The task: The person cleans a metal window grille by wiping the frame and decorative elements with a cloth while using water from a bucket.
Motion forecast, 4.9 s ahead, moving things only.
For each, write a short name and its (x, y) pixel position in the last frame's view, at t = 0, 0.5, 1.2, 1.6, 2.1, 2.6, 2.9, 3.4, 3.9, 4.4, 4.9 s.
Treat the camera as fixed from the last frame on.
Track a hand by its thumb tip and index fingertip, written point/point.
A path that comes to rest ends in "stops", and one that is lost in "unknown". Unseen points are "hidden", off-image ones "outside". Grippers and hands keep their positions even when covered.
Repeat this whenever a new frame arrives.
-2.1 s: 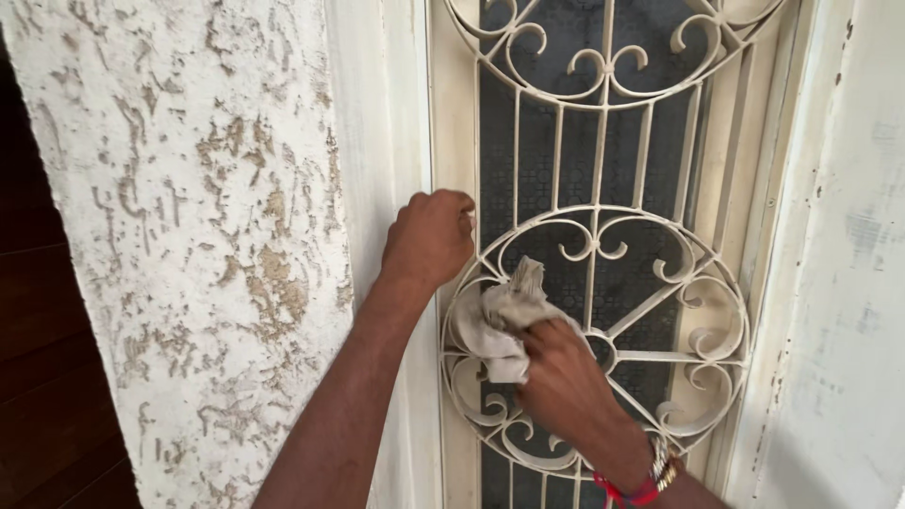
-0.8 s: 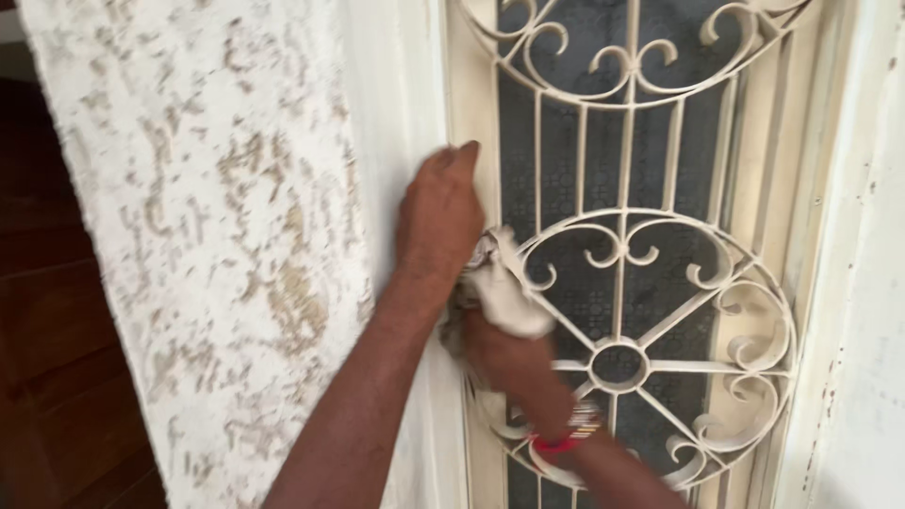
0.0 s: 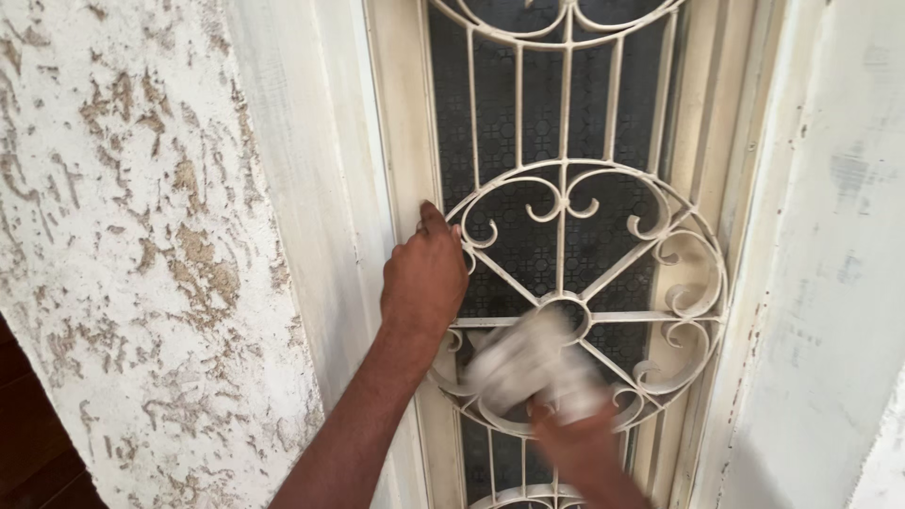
grey cleaning cloth: (532, 365) (511, 284) (620, 339) (574, 311) (668, 314) (581, 363) (512, 386) (548, 362) (593, 341) (545, 349) (632, 309)
left hand: (458, 231)/(425, 211) (454, 225)/(438, 242) (484, 244)/(439, 231) (489, 242)/(439, 225) (490, 245)/(438, 226) (488, 243)/(434, 223) (491, 243)/(435, 221) (488, 251)/(432, 221) stops
right hand: (531, 410)/(525, 384) (504, 322)/(505, 278) (633, 352)/(624, 301) (579, 334)/(574, 314) (639, 353)/(649, 350) (592, 383)/(590, 378) (539, 341)/(537, 355) (563, 375)/(554, 356) (583, 369)/(572, 351) (561, 379)/(549, 336) (666, 354)/(646, 320)

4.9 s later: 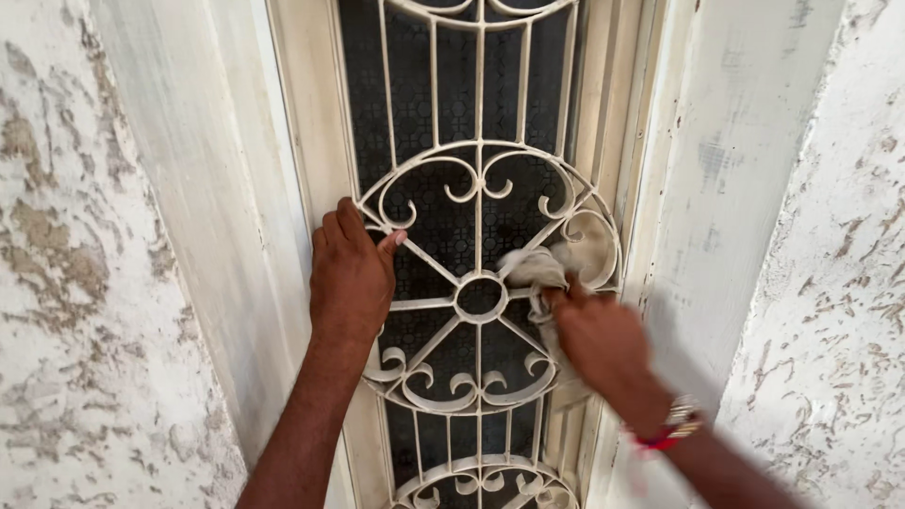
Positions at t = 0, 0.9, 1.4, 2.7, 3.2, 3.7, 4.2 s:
grey cleaning cloth: (544, 286) (620, 353) (601, 395) (569, 402) (553, 469) (582, 452) (560, 430)
left hand: (403, 236)/(348, 204) (407, 245)/(353, 209) (407, 243)/(352, 208) (406, 242)/(353, 206) (441, 310)/(396, 262) (565, 418)/(564, 410) (528, 430)/(521, 407)
right hand: (574, 324)/(557, 295) (630, 358)/(628, 353) (582, 434)/(580, 433) (561, 434)/(574, 390) (552, 507)/(550, 452) (598, 396)/(611, 378) (556, 468)/(549, 439)

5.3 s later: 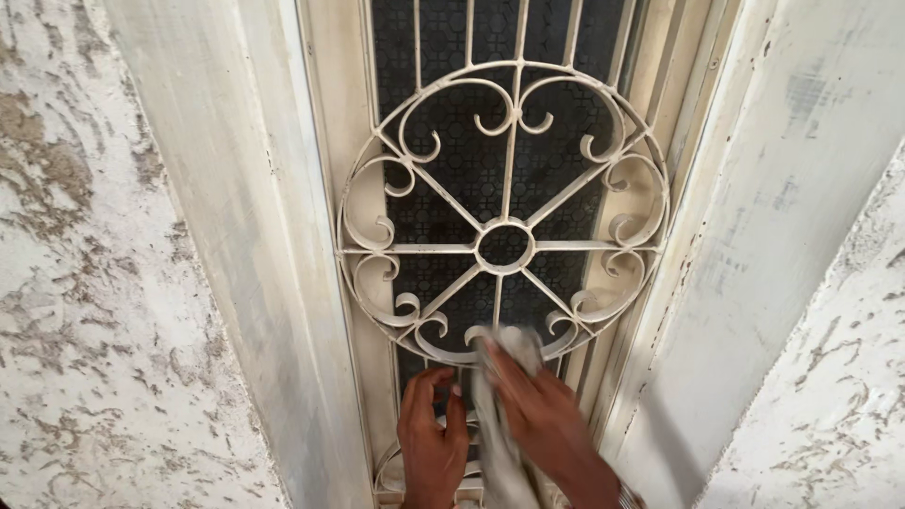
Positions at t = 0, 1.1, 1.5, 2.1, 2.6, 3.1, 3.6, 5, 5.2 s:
grey cleaning cloth: (501, 403) (417, 359) (444, 387) (425, 394) (386, 308) (405, 298) (461, 330) (369, 290) (425, 300)
left hand: (451, 392)/(447, 373) (396, 365)/(388, 341) (395, 344)/(407, 341) (392, 350)/(400, 337) (384, 350)/(396, 348) (402, 356)/(397, 341) (348, 220)/(353, 180) (368, 153)/(369, 138) (366, 152)/(372, 132)
right hand: (500, 393)/(492, 345) (433, 340)/(453, 300) (470, 375)/(445, 343) (459, 363)/(434, 320) (391, 294)/(410, 258) (408, 299)/(416, 253) (476, 280)/(468, 252) (394, 238)/(392, 210) (423, 251)/(420, 232)

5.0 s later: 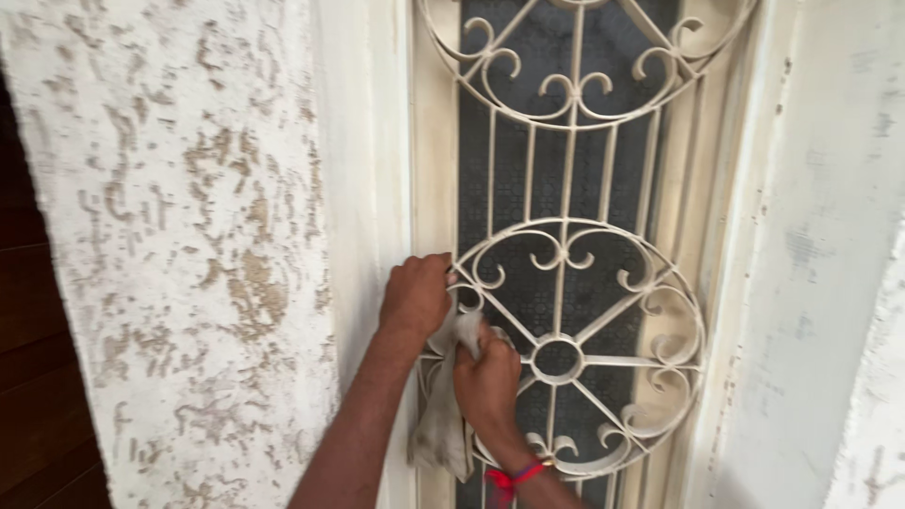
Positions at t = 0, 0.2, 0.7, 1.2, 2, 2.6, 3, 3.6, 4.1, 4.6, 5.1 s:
grey cleaning cloth: (444, 389) (490, 400) (498, 300) (528, 362) (551, 299) (601, 366) (549, 369) (670, 295) (678, 214) (639, 416) (582, 352)
left hand: (449, 281)/(450, 268) (448, 280)/(452, 264) (442, 282)/(451, 259) (443, 283)/(450, 255) (437, 289)/(444, 271) (437, 289)/(447, 266) (438, 289)/(448, 269) (440, 287)/(448, 265) (439, 290)/(447, 267) stops
right hand: (466, 346)/(465, 324) (489, 358)/(487, 343) (493, 301)/(510, 257) (564, 333)/(529, 277) (561, 347)/(536, 315) (613, 287)/(611, 282) (590, 355)/(569, 304) (648, 324)/(652, 270) (639, 235)/(668, 171) (620, 416)/(622, 387) (574, 330)/(580, 300)

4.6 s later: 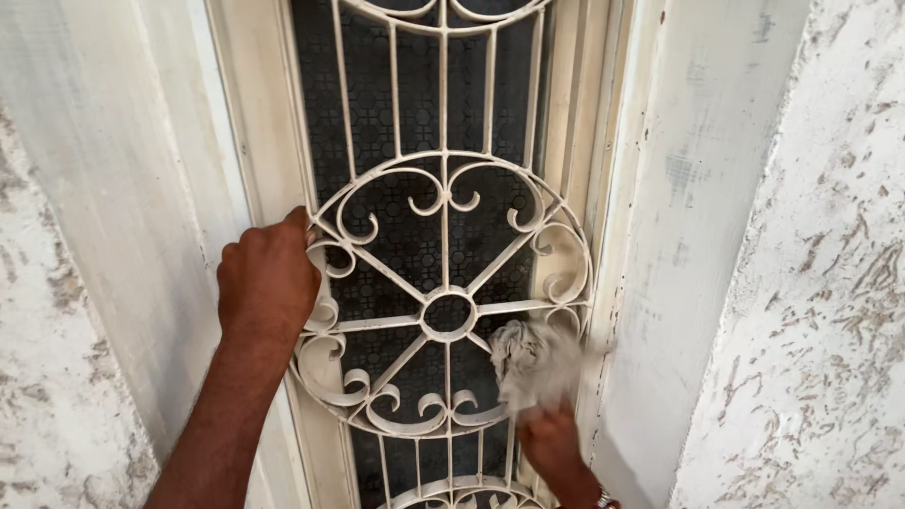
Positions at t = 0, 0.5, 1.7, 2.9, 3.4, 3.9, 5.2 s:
grey cleaning cloth: (536, 365) (475, 307) (443, 349) (349, 462) (344, 461) (413, 479) (323, 456)
right hand: (518, 367)/(518, 338) (467, 284)/(470, 250) (424, 358)/(427, 311) (327, 502)/(351, 429) (325, 488)/(318, 450) (434, 496)/(399, 476) (321, 482)/(300, 457)

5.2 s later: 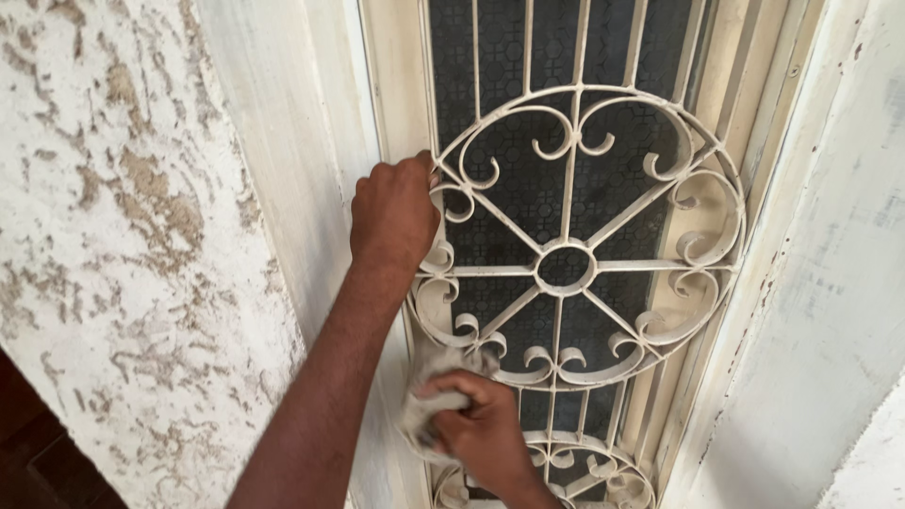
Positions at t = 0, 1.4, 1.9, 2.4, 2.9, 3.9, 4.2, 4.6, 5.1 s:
grey cleaning cloth: (441, 389) (448, 378) (409, 321) (405, 322) (413, 319) (473, 288) (464, 254) (461, 219) (464, 237)
left hand: (421, 192)/(427, 174) (426, 179)/(427, 178) (417, 173)/(420, 175) (414, 161)/(429, 185) (414, 163)/(427, 188) (413, 175)/(412, 183) (414, 153)/(421, 185) (421, 167)/(422, 184) (436, 158)/(429, 173)
right hand: (439, 411)/(421, 386) (451, 359)/(455, 278) (394, 343)/(392, 272) (355, 345)/(366, 263) (420, 294)/(415, 263) (459, 264)/(458, 250) (445, 238)/(448, 203) (441, 238)/(437, 199) (440, 242)/(436, 225)

